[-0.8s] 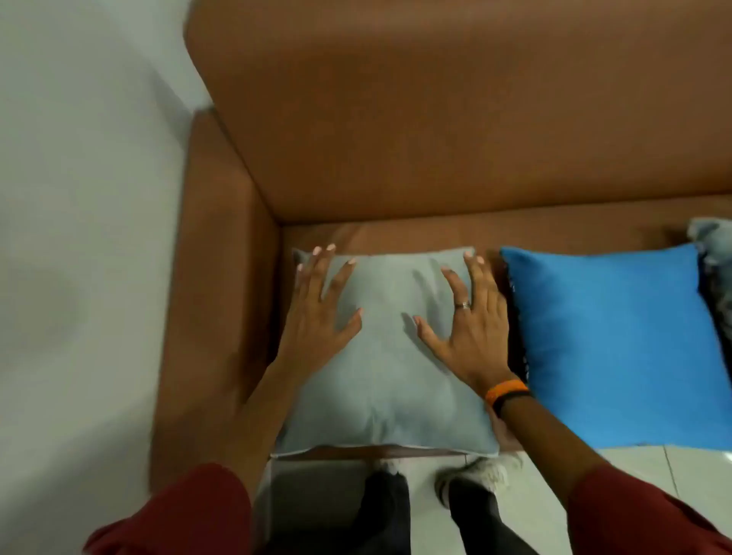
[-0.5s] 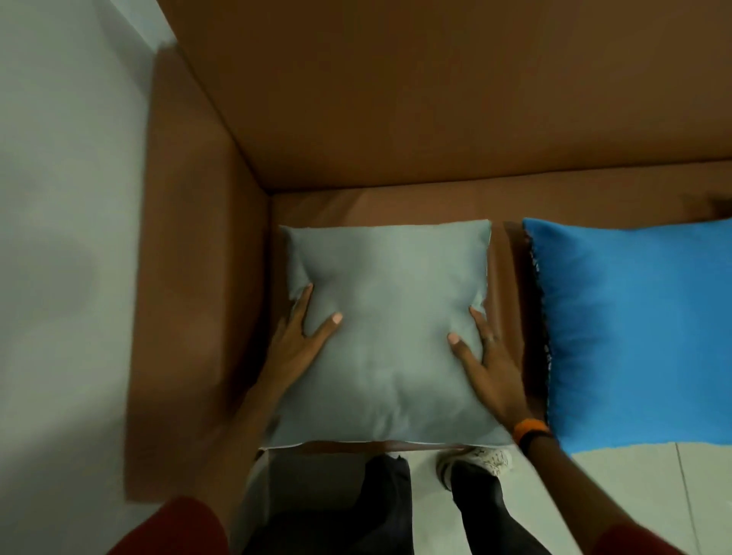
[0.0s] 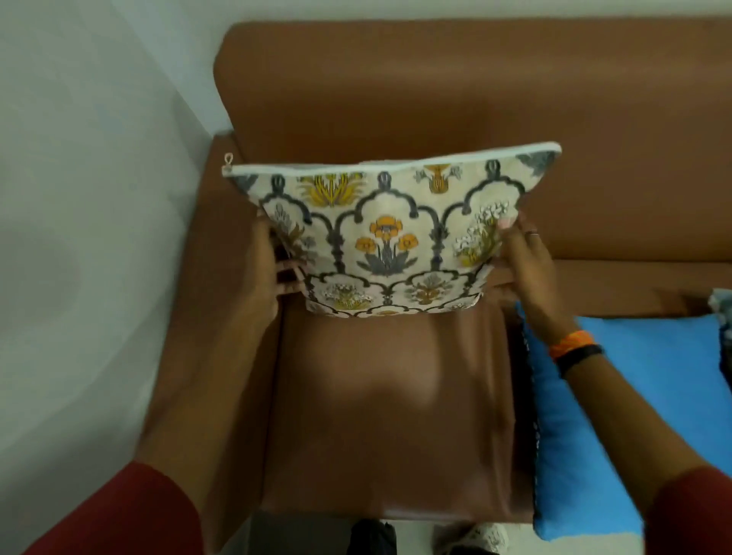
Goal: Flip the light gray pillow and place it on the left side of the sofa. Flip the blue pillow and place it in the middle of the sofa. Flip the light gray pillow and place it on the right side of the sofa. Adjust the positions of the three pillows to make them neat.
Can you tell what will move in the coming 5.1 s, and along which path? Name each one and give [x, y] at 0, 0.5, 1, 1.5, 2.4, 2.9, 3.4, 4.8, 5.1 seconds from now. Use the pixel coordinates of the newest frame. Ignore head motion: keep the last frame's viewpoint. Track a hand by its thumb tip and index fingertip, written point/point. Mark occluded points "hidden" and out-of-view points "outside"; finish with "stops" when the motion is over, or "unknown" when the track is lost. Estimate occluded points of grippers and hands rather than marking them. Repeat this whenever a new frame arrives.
light gray pillow with floral side: [389, 235] [344, 229] stops
blue pillow with patterned side: [635, 418] [635, 418] [629, 415] [680, 233] [637, 227] [637, 227] [637, 227] [626, 223] [596, 216]
light gray pillow with floral side: [724, 326] [724, 326] [724, 326] [724, 326] outside outside outside outside outside
left hand: [267, 210]/[285, 217] [469, 346]/[452, 311] [607, 389]/[548, 358] [619, 220]/[578, 208] outside outside outside outside/[674, 269] [595, 283]/[519, 239]
right hand: [497, 218]/[492, 211] [467, 348]/[457, 319] [709, 402]/[706, 372] outside outside outside outside outside [687, 280]/[697, 241]

